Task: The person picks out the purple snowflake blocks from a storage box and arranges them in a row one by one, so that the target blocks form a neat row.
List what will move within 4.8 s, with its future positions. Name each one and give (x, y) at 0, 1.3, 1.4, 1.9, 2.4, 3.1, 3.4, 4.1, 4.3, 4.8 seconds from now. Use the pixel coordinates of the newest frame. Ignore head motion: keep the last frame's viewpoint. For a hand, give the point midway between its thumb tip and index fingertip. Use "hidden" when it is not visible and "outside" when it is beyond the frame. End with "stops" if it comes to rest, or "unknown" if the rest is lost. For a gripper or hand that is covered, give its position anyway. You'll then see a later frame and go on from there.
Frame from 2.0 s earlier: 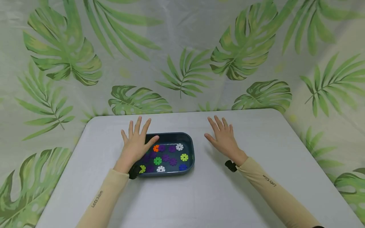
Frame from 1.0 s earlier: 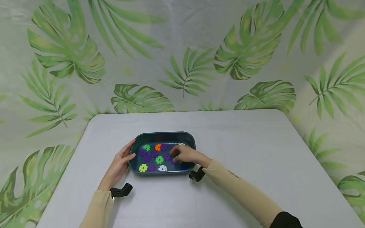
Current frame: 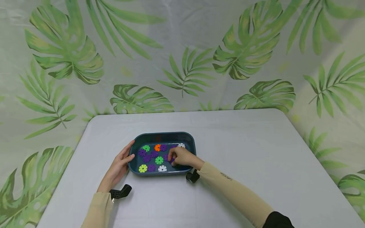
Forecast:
purple snowflake block: (173, 160) (204, 149) stops
purple snowflake block: (167, 158) (167, 158) (167, 158) (167, 158) (167, 158) (167, 157) (169, 159) (197, 142) (209, 144) (213, 151)
right hand: (173, 162) (207, 146) (207, 146) (192, 139) (170, 151) (169, 158) (170, 156) (200, 138) (212, 141) (216, 146)

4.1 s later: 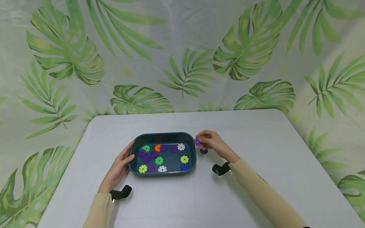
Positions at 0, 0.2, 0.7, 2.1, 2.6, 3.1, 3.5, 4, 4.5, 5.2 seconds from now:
purple snowflake block: (197, 142) (209, 144) (213, 151) stops
purple snowflake block: (173, 149) (173, 149) (173, 149) (173, 149) (172, 151) (170, 151) (181, 144) (219, 145) (223, 151) (223, 151)
right hand: (200, 138) (212, 141) (216, 146) (173, 143) (172, 149) (172, 148) (183, 140) (222, 142) (227, 147) (186, 135)

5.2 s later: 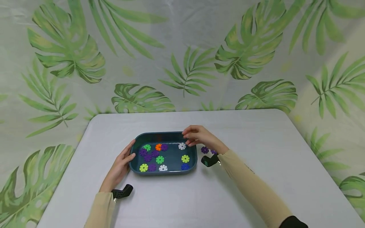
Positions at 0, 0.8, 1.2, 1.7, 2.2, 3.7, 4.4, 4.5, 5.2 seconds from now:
purple snowflake block: (164, 148) (164, 148) (167, 152) (174, 145) (215, 140) (234, 151) stops
right hand: (187, 134) (166, 145) (168, 151) (176, 142) (217, 137) (186, 137) (155, 149) stops

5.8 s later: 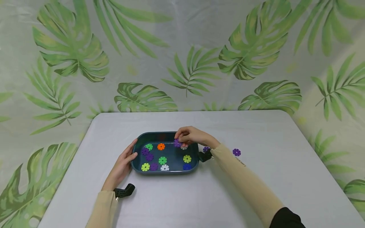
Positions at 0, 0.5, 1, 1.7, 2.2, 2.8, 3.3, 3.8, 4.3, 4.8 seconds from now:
purple snowflake block: (177, 143) (229, 144) (248, 152) stops
purple snowflake block: (154, 167) (154, 167) (154, 167) (154, 167) (154, 167) (154, 167) (154, 165) (159, 156) (191, 141) (237, 142)
right hand: (180, 139) (231, 140) (250, 148) (209, 134) (166, 146) (155, 161) (155, 162) (160, 152) (192, 137) (238, 139)

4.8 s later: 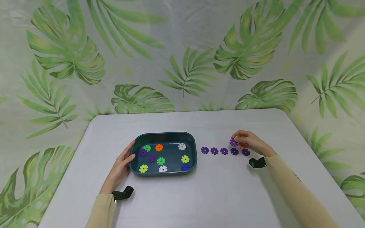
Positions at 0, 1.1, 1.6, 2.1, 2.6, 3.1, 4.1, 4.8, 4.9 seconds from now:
purple snowflake block: (234, 142) (256, 152) stops
purple snowflake block: (152, 158) (152, 158) (152, 158) (152, 158) (150, 159) (151, 160) (215, 140) (267, 150) (268, 152)
right hand: (235, 138) (233, 136) (181, 138) (155, 150) (151, 156) (152, 155) (216, 136) (268, 147) (270, 148)

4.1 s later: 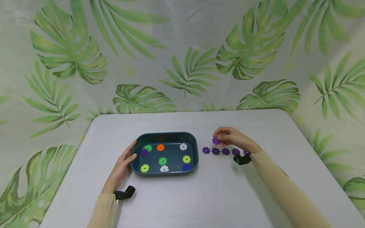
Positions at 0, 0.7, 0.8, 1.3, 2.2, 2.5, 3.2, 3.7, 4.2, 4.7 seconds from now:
purple snowflake block: (216, 141) (268, 151) stops
purple snowflake block: (144, 153) (144, 153) (144, 153) (144, 153) (144, 153) (144, 153) (144, 153) (145, 155) (144, 158) (144, 160)
right hand: (217, 137) (270, 148) (272, 149) (265, 142) (178, 138) (157, 143) (148, 149) (147, 153) (150, 153) (147, 157)

